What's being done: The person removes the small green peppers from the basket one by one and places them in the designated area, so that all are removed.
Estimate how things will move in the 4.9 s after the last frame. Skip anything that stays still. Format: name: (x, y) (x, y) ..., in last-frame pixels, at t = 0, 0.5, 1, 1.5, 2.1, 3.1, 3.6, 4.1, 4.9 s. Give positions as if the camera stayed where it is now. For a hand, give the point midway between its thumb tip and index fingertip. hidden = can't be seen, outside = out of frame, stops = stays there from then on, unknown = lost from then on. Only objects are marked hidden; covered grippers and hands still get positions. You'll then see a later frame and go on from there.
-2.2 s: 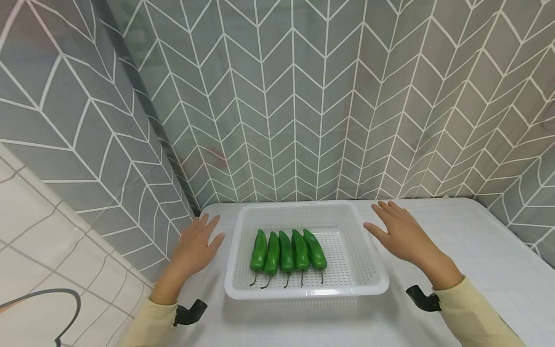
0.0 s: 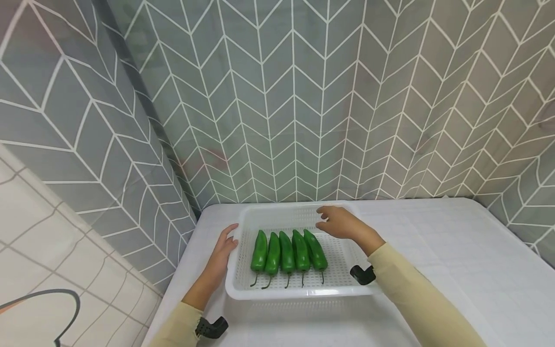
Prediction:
green pepper: (316, 252) (316, 252) (316, 252) (315, 252) (315, 249) (312, 242) (319, 234) (324, 229) (339, 221)
right hand: (316, 220) (312, 231) (313, 238) (312, 243) (312, 239) (310, 232) (318, 225) (324, 218) (338, 210)

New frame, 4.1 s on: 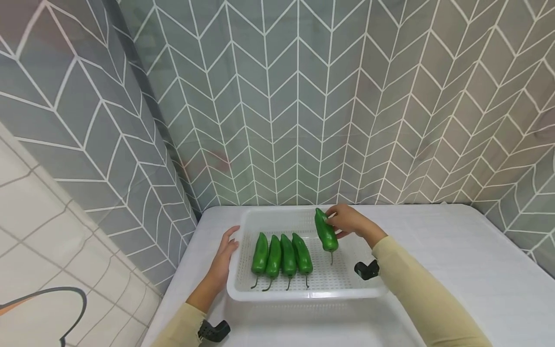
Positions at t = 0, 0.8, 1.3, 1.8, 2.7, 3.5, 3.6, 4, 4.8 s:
green pepper: (326, 231) (340, 224) (355, 222) (368, 223) (379, 235) (381, 257) stops
right hand: (326, 221) (340, 213) (354, 212) (368, 213) (379, 224) (375, 245) (374, 246) (374, 245) (372, 224)

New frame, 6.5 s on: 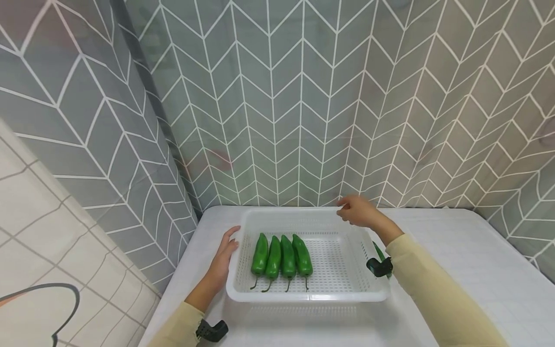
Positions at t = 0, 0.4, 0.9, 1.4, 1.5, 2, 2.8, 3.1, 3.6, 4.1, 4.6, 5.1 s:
right hand: (337, 210) (329, 215) (322, 222) (317, 227) (316, 228) (311, 233) (303, 241) (302, 243) (302, 250) stops

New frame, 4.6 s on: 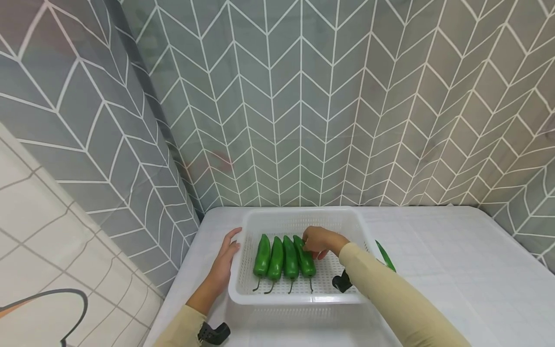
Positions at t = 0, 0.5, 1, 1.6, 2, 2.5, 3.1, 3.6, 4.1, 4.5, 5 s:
green pepper: (304, 256) (305, 256) (306, 253) (311, 246) (313, 241) (318, 237) (328, 228) (336, 223) (349, 222) (356, 221) (365, 222)
right hand: (302, 251) (302, 249) (304, 245) (308, 238) (311, 232) (316, 227) (326, 218) (334, 213) (349, 212) (356, 212) (365, 214)

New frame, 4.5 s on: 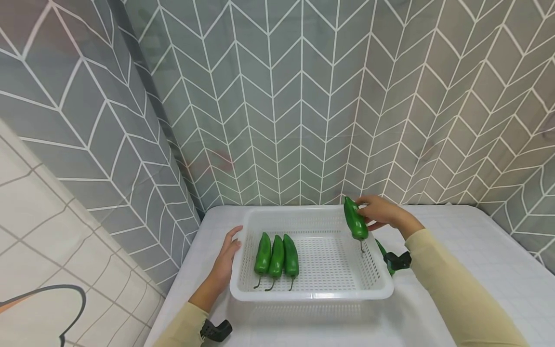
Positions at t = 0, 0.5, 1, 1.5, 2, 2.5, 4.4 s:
green pepper: (356, 220) (365, 221) (375, 222) (382, 227) (388, 233) (393, 241) (392, 251)
right hand: (355, 210) (364, 212) (374, 214) (384, 218) (390, 223) (394, 232) (393, 233)

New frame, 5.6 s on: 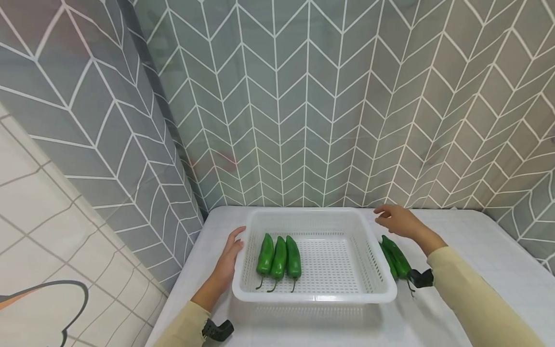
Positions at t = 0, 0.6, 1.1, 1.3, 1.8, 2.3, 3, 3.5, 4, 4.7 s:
right hand: (375, 218) (365, 209) (352, 203) (344, 204) (326, 212) (312, 225) (302, 235) (296, 243) (294, 248) (293, 251)

